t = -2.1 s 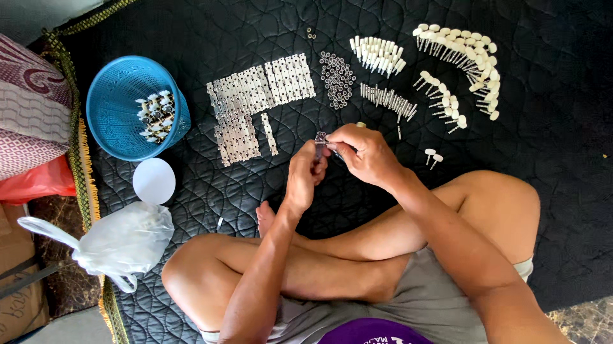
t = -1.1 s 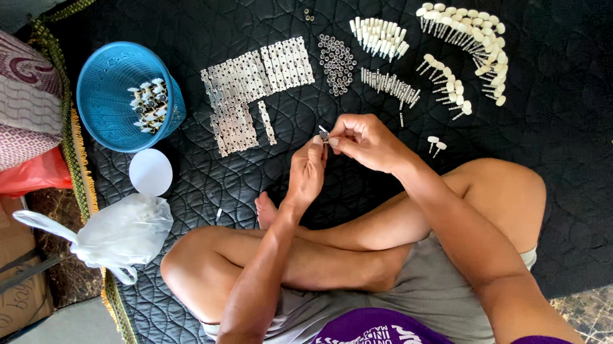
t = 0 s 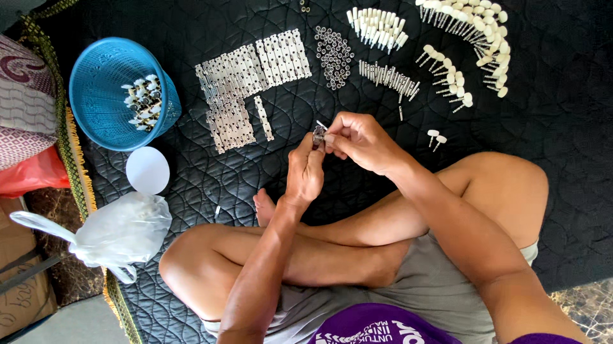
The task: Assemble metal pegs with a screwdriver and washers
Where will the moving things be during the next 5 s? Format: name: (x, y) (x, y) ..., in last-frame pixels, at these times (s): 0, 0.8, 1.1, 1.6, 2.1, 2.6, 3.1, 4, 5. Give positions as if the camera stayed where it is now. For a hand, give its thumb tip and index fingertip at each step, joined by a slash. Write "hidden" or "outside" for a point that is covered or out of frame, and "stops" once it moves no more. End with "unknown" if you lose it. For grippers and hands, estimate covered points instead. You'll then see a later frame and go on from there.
perforated metal tuner plate: (318, 138) (305, 129) (257, 112) (268, 105) (267, 119) stops
perforated metal tuner plate: hidden hidden hidden hidden hidden hidden (251, 107) (319, 121) (314, 139)
white-knobbed tuning peg: (326, 139) (330, 117) (335, 123) (324, 139) (317, 142) (318, 138) (319, 125) (332, 113) (322, 133)
left hand: (317, 149)/(327, 153) (310, 141)/(319, 139) (264, 125)/(265, 128) (287, 117)/(275, 119) (276, 106)/(263, 113) (252, 123)/(247, 123) (253, 116)/(255, 123) (324, 135)/(317, 112) (308, 135)/(325, 146)
right hand: (325, 140)/(324, 139) (334, 120)/(333, 114) (339, 124)/(338, 120) (327, 140)/(326, 135) (320, 144)/(320, 141) (321, 140)/(319, 137) (321, 127)/(320, 122) (332, 115)/(328, 105) (321, 132)/(321, 133)

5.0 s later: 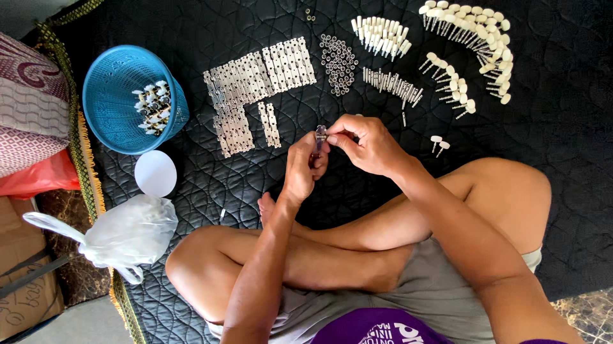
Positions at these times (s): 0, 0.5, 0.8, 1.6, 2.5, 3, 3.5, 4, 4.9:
perforated metal tuner plate: (319, 143) (321, 150) (313, 144) (314, 144) (310, 136) (311, 136) (312, 135) (309, 132) (306, 125)
white-knobbed tuning peg: (328, 138) (327, 146) (322, 139) (322, 139) (322, 138) (321, 139) (321, 138) (321, 133) (314, 119)
left hand: (313, 139)/(330, 150) (315, 139)/(326, 162) (306, 132)/(317, 156) (308, 129)/(319, 156) (310, 130)/(314, 154) (310, 130)/(316, 155) (311, 129)/(317, 154) (307, 127)/(316, 150) (300, 118)/(316, 133)
right hand: (326, 137)/(327, 138) (329, 148)/(330, 148) (323, 144)/(318, 137) (325, 141)/(326, 136) (330, 142)/(331, 139) (325, 136)/(330, 145) (325, 134)/(327, 145) (322, 151)/(325, 153) (407, 125)/(416, 127)

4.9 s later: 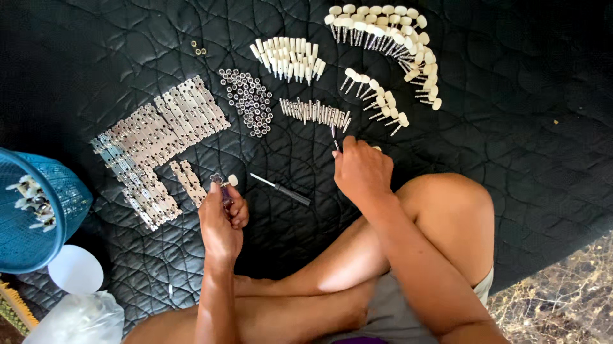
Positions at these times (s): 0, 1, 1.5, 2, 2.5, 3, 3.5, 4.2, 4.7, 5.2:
perforated metal tuner plate: (222, 191) (227, 186) (226, 185) (228, 183) (230, 183) (231, 182) (231, 182) (231, 182) (232, 181) (240, 195)
white-knobbed tuning peg: (231, 181) (236, 177) (236, 176) (237, 174) (239, 173) (239, 173) (240, 173) (240, 173) (241, 172) (252, 184)
small metal post: (336, 144) (331, 130) (333, 128) hidden hidden hidden hidden hidden hidden hidden
small metal post: hidden hidden hidden hidden hidden hidden hidden hidden (314, 119) (261, 172)
left hand: (212, 185)/(238, 195) (219, 182)/(242, 190) (218, 181)/(241, 190) (220, 179)/(243, 187) (222, 178)/(244, 187) (222, 177)/(245, 187) (223, 178)/(246, 188) (224, 178)/(246, 188) (224, 177)/(247, 186) (227, 186)/(255, 195)
right hand: (338, 155)/(349, 153) (324, 139)/(340, 147) (328, 138)/(342, 143) (304, 133)/(302, 117) (299, 140)/(299, 121) (315, 126)/(326, 100) (318, 118)/(322, 97) (315, 121)/(319, 109) (314, 119)/(320, 117) (264, 167)/(264, 158)

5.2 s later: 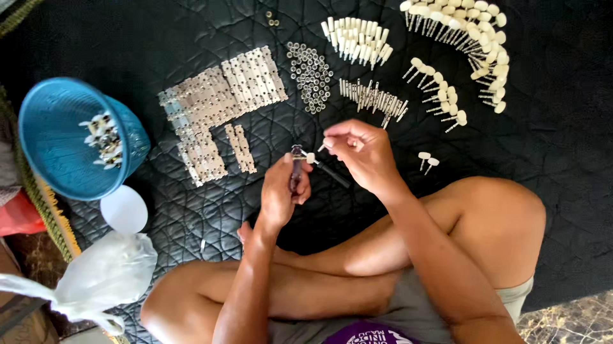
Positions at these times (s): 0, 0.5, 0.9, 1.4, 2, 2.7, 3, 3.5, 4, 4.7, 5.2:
perforated metal tuner plate: (296, 166) (300, 176) (300, 176) (305, 171) (290, 149) (261, 143) (263, 141) (317, 162) (318, 179) (317, 176) (318, 171)
white-knobbed tuning peg: (308, 158) (313, 171) (311, 172) (319, 164) (301, 148) (271, 139) (274, 139) (328, 166) (328, 185) (327, 183) (326, 179)
small metal post: (322, 147) (309, 156) (305, 157) (302, 155) hidden hidden hidden hidden hidden hidden hidden
small brass gear washer: (277, 22) (277, 22) (277, 22) (277, 22) (277, 22) (277, 26) (280, 43) (305, 166) (312, 179) (310, 180) (322, 166)
left hand: (286, 155)/(309, 169) (289, 160)/(311, 176) (290, 160)/(309, 171) (307, 173)/(315, 156) (287, 154)/(299, 138) (258, 148)/(262, 126) (262, 147)/(268, 126) (313, 166)/(324, 155) (314, 180)/(330, 179) (312, 180)/(329, 174) (312, 178)/(328, 171)
right hand: (326, 142)/(327, 134) (310, 153)/(309, 147) (307, 159)/(302, 148) (309, 161)/(305, 153) (315, 95)/(302, 90) (280, 25)/(279, 27) (276, 43)/(279, 43) (314, 163)/(305, 164) (318, 179)/(310, 182) (315, 180)/(310, 181) (317, 169)/(307, 169)

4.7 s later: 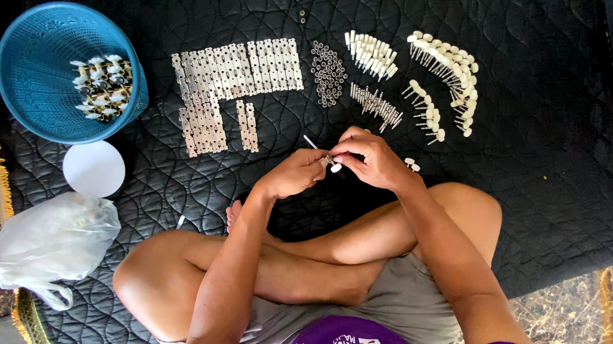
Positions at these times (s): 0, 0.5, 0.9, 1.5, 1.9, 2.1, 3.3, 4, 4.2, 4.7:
perforated metal tuner plate: (328, 160) (327, 156) (319, 151) (313, 151) (312, 150) (312, 150) (307, 132) stops
black-handled screwdriver: (317, 148) (317, 148) (323, 155) (348, 149) (346, 152) (344, 151) (337, 151) stops
white-knobbed tuning peg: (335, 167) (333, 165) (326, 159) (320, 157) (320, 157) (320, 157) hidden hidden hidden hidden
small brass gear washer: (330, 156) (332, 151) (323, 146) (316, 146) (316, 146) (316, 146) (309, 130) stops
left hand: (323, 161)/(337, 160) (321, 161)/(335, 158) (314, 157)/(326, 153) (310, 154)/(323, 148) (309, 155)/(322, 150) (310, 154)/(322, 150) (298, 141)/(292, 114) stops
right hand: (335, 157)/(331, 157) (339, 146)/(331, 145) (327, 168)/(329, 147) (356, 158)/(344, 149) (353, 158)/(341, 153) (352, 157)/(340, 153) (336, 160)/(338, 147) (333, 157)/(342, 140) (338, 150)/(336, 148) (341, 149)/(335, 140)

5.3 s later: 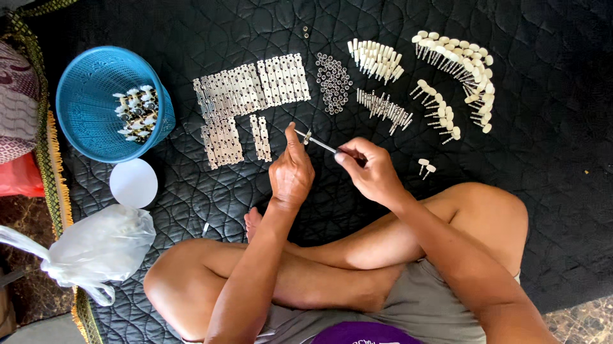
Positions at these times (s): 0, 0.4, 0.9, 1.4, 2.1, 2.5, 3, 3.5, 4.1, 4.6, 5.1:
perforated metal tuner plate: (306, 139) (307, 139) (305, 137) (302, 136) (301, 139) (301, 137) (288, 154) (298, 149) (299, 152) (299, 152) (313, 147)
black-handled screwdriver: (338, 153) (336, 151) (333, 150) (330, 152) (328, 152) (328, 154) (340, 159) (338, 169) stops
white-knobbed tuning peg: hidden hidden hidden hidden hidden hidden (289, 133) (305, 147) (305, 136) (305, 134) (322, 133)
white-knobbed tuning peg: (422, 164) (422, 164) (422, 164) (422, 164) (422, 164) (422, 164) (422, 164) (422, 164) (420, 165) (393, 154) (344, 148)
small brass gear washer: (308, 137) (309, 137) (307, 134) (304, 134) (303, 137) hidden hidden hidden (294, 134) (296, 134) (311, 133)
left hand: (300, 147)/(291, 124) (299, 147)/(290, 122) (298, 147)/(289, 122) (296, 148)/(286, 124) (296, 150)/(288, 123) (297, 152)/(299, 126) (286, 141)/(282, 129) (299, 142)/(306, 140) (300, 147)/(299, 123) (299, 145)/(300, 122) (317, 158)/(314, 134)
right hand: (339, 157)/(340, 153) (345, 150)/(340, 162) (330, 161)/(339, 144) (331, 159)/(332, 151) (329, 157)/(322, 153) (330, 156)/(321, 156) (342, 168)/(339, 157) (345, 178)/(351, 170) (417, 172)/(421, 152) (393, 162)/(390, 154) (344, 155)/(344, 143)

